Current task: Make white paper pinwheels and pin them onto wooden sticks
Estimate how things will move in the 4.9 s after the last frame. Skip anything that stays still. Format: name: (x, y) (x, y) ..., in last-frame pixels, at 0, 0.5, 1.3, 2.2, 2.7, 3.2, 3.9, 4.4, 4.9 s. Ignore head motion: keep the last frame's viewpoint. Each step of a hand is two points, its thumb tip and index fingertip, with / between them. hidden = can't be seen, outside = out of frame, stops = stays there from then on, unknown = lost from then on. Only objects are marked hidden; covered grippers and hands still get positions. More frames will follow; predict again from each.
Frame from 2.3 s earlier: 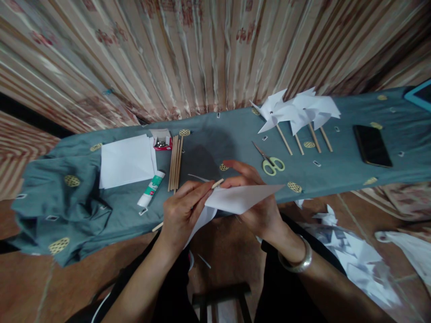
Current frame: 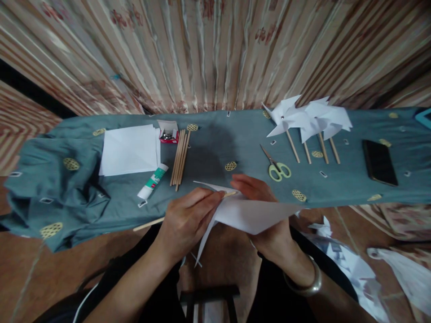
white paper pinwheel on a wooden stick: (238, 212) (237, 221) (241, 219) (238, 215) (239, 218) (239, 224) (240, 223) (231, 206) (200, 162)
left hand: (218, 206)/(226, 197) (218, 212)/(224, 202) (234, 228)/(230, 200) (221, 207)/(224, 200) (221, 207)/(225, 200) (220, 207)/(225, 202) (220, 209)/(226, 203) (216, 200)/(222, 194) (203, 169)/(200, 166)

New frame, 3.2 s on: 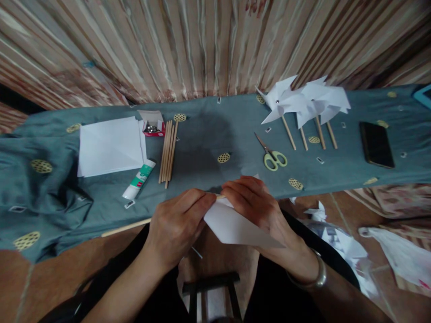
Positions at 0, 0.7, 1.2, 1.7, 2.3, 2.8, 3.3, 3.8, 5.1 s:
white paper pinwheel on a wooden stick: (231, 222) (232, 221) (221, 203) (182, 156) (185, 151) (221, 191) (230, 208) (230, 216) (229, 213)
left hand: (209, 205)/(216, 199) (210, 207)/(217, 200) (205, 198)/(211, 190) (183, 164)/(184, 161) (189, 162)/(188, 155) (198, 196)/(207, 178) (208, 202)/(218, 187) (212, 199)/(222, 189) (222, 204)/(222, 188)
right hand: (226, 210)/(217, 199) (229, 211)/(220, 200) (233, 205)/(238, 171) (241, 181)/(261, 141) (243, 167)/(243, 144) (227, 196)/(238, 158) (230, 209)/(229, 185) (236, 209)/(231, 191) (238, 209)/(231, 192)

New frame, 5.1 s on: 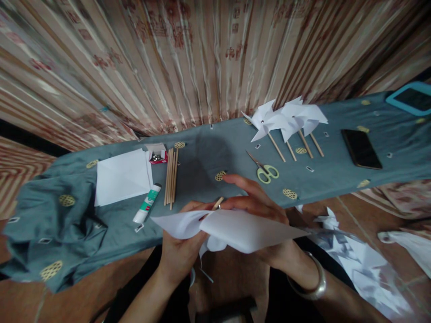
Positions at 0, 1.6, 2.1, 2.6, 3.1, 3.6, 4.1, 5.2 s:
white paper pinwheel on a wooden stick: (222, 228) (222, 242) (214, 262) (216, 267) (216, 270) (218, 272) (216, 235) (194, 174)
right hand: (229, 224)/(221, 210) (233, 242)/(225, 210) (233, 247)/(218, 224) (240, 251)/(221, 232) (243, 254)/(220, 231) (243, 259)/(223, 235) (231, 240)/(218, 211) (223, 189)/(223, 174)

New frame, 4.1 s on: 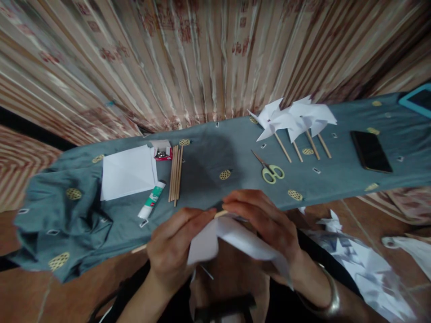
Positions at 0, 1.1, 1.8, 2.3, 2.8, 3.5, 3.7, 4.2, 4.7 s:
white paper pinwheel on a wooden stick: (224, 233) (200, 171) (191, 167) (195, 166) (204, 158) (210, 150) stops
left hand: (212, 228)/(221, 217) (199, 179)/(199, 174) (187, 175)/(188, 174) (188, 175)/(191, 172) (191, 183)/(195, 182) (215, 198)/(214, 191) stops
right hand: (238, 239)/(226, 209) (229, 187)/(229, 172) (199, 226)/(200, 220) (193, 232)/(197, 233) (202, 222)/(205, 226) (215, 213)/(214, 207) (234, 188)/(231, 185) (226, 197)/(226, 200) (222, 197)/(221, 205)

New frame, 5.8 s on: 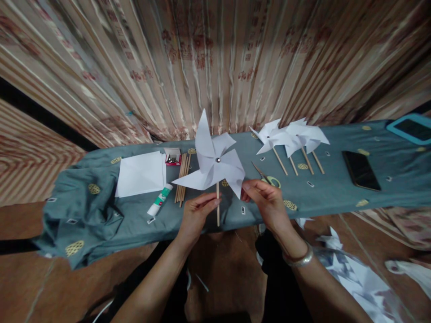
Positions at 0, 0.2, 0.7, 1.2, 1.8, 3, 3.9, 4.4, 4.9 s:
white paper pinwheel on a wooden stick: (218, 160) (218, 160) (219, 161) (230, 167) (221, 162) (223, 163) (226, 165) (217, 161) (216, 160)
left hand: (221, 201)/(219, 195) (222, 200)/(219, 194) (220, 201)/(220, 196) (226, 208)/(226, 202) (222, 201)/(218, 196) (222, 203)/(223, 197) (224, 206)/(222, 200) (219, 201)/(217, 195) (218, 201)/(216, 195)
right hand: (242, 185)/(242, 194) (238, 187)/(239, 194) (246, 185)/(243, 194) (258, 172)/(255, 164) (243, 184)/(242, 179) (226, 194)/(223, 201) (262, 172)/(261, 164) (244, 185)/(243, 186) (226, 195)/(228, 199)

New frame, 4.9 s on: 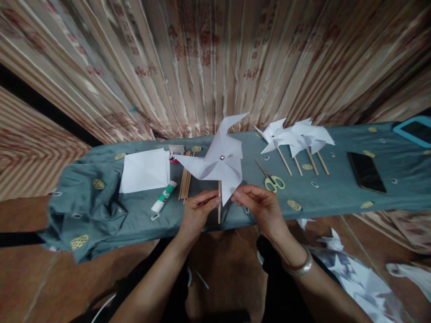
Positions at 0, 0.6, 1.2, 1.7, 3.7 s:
white paper pinwheel on a wooden stick: (222, 157) (225, 158) (212, 147) (237, 118) (270, 136)
left hand: (223, 199)/(221, 193) (224, 200)/(221, 197) (224, 191)/(219, 185) (225, 191)/(220, 180) (233, 208)/(232, 202)
right hand: (233, 192)/(234, 197) (221, 199)/(220, 204) (218, 209)/(218, 213) (237, 184)/(239, 190) (279, 166)/(283, 169)

